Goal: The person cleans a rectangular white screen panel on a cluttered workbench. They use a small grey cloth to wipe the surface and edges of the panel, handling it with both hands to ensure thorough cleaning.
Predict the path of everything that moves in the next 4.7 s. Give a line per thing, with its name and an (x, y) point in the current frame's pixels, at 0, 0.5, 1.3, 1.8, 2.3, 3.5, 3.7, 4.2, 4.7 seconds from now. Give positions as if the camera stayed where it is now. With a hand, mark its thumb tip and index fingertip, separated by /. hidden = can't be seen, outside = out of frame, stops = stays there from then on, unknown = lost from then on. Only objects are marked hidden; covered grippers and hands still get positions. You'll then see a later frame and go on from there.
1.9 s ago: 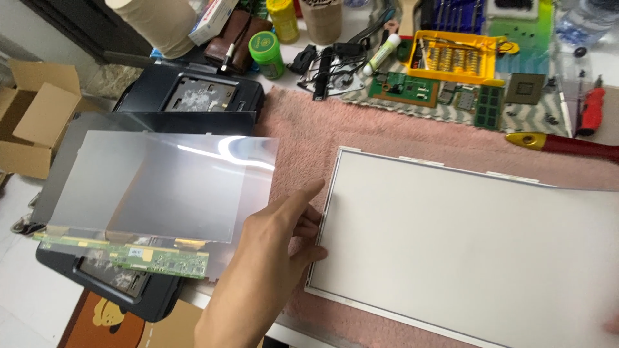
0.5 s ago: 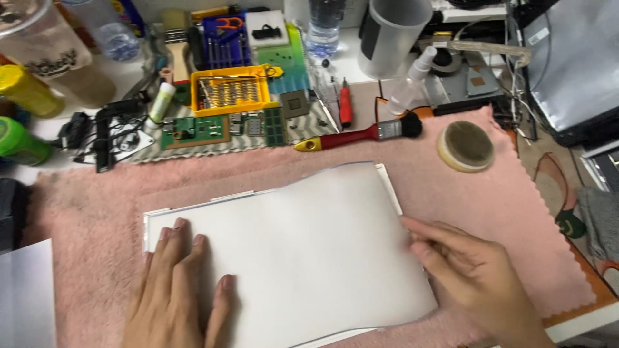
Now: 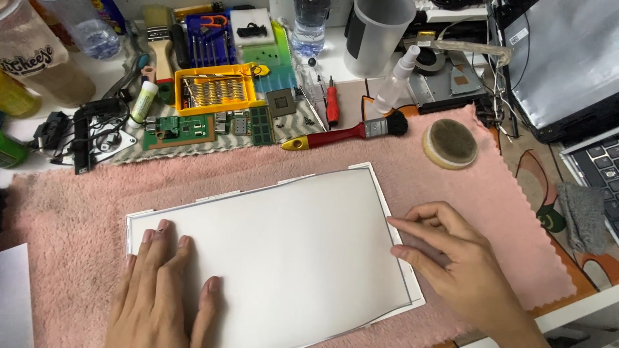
white rectangular screen panel: (269, 266) (265, 266) (264, 266) (265, 266) (265, 266) (265, 266) (265, 266) (273, 267) (286, 256)
left hand: (213, 282)/(185, 240) (212, 282)/(185, 243) (212, 282)/(184, 242) (204, 282)/(184, 240) (205, 281)/(186, 244) (220, 276)/(203, 234) (259, 281)/(240, 228) outside/(267, 221) outside/(198, 232)
right hand: (399, 251)/(389, 221) (395, 244)/(385, 221) (400, 243)/(403, 196) (403, 229)/(396, 200) (369, 248)/(359, 209) (418, 234)/(404, 214) (411, 250)/(397, 237) (407, 300)/(374, 212) (369, 309)/(312, 210)

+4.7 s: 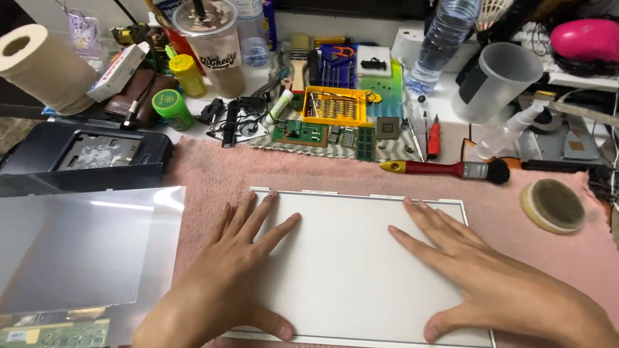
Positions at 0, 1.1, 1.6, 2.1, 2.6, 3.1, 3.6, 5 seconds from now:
left hand: (290, 343)/(297, 217) (268, 261)/(288, 223) (291, 258)/(292, 226) (289, 257)/(288, 225) outside/(343, 271) (262, 291)/(273, 260) (272, 278)/(279, 257) (240, 290)/(238, 238)
right hand: (426, 341)/(393, 229) (361, 282)/(357, 218) outside outside (444, 307)/(428, 294) outside outside (499, 291)/(485, 257)

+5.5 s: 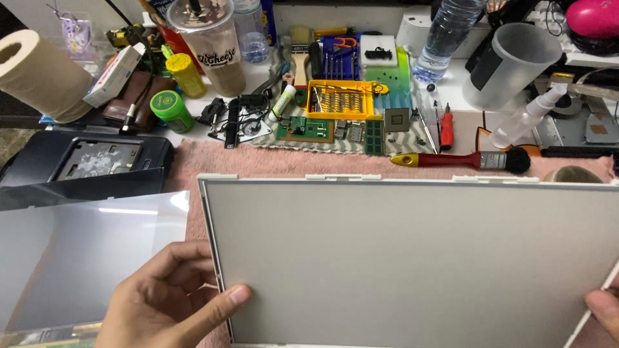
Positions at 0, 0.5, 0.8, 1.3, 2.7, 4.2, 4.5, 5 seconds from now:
white rectangular screen panel: (411, 266) (402, 257) (383, 265) (382, 257) stops
small grey cloth: hidden hidden hidden hidden hidden outside (497, 259) outside
transparent plastic film sheet: (82, 269) (82, 269) (82, 269) (82, 269) (157, 247) hidden (519, 291) (541, 297)
left hand: (239, 294)/(223, 256) (240, 282)/(223, 253) (253, 271)/(241, 228) (232, 258)/(221, 230) outside unknown

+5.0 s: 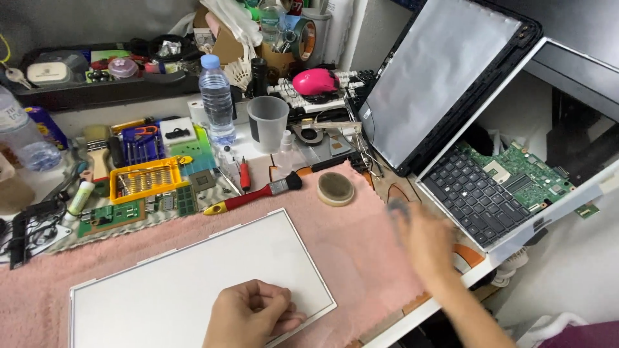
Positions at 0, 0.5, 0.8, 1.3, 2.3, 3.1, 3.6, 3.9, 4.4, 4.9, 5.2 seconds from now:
small grey cloth: (399, 218) (309, 282) (416, 231) (338, 301) hidden (373, 221) (330, 291) (443, 221) (397, 279) (454, 225) (464, 240)
transparent plastic film sheet: (353, 266) (353, 264) (349, 262) (357, 269) (385, 271) (370, 267) (371, 263) (369, 271) (370, 277) (360, 284) (298, 305)
left hand: (288, 290)/(290, 301) (289, 291)/(294, 298) (290, 284)/(295, 293) (298, 288)/(296, 277) (323, 285)/(323, 281) (320, 307)/(322, 295) (319, 309)/(318, 298) (315, 309)/(316, 299) (315, 313)/(315, 303) (275, 308)/(279, 294) (168, 343)/(195, 308)
right hand: (395, 213)/(403, 210) (306, 278)/(314, 273) (410, 224)/(421, 227) (333, 293)/(340, 283) unknown

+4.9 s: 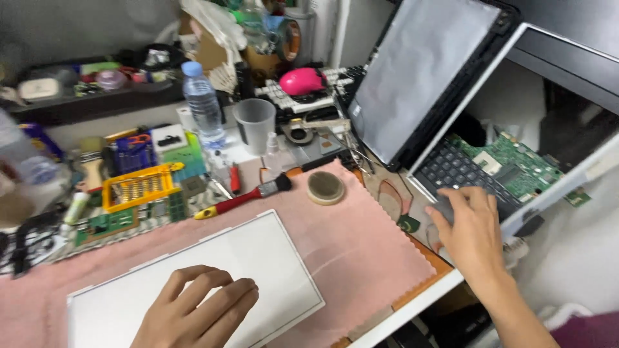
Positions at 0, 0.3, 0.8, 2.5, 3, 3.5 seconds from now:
small grey cloth: (440, 215) (443, 228) hidden hidden hidden hidden
transparent plastic film sheet: (331, 276) (276, 293) outside (205, 273) (207, 265) (209, 274)
left hand: (251, 302)/(257, 289) (139, 337)/(169, 304) outside (64, 315)/(41, 301) (66, 317)/(67, 297) (61, 317)/(64, 297)
right hand: (430, 213)/(440, 195) (372, 235)/(372, 229) (179, 310)/(187, 318) unknown

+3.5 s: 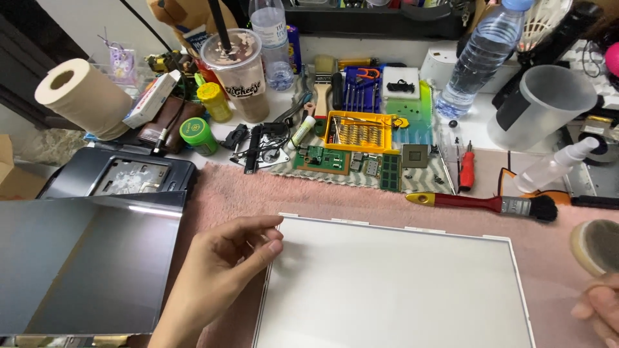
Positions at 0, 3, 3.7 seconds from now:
transparent plastic film sheet: (421, 295) (404, 305) (382, 308)
left hand: (278, 247)/(282, 227) (278, 258)/(274, 243) (274, 260)/(272, 246)

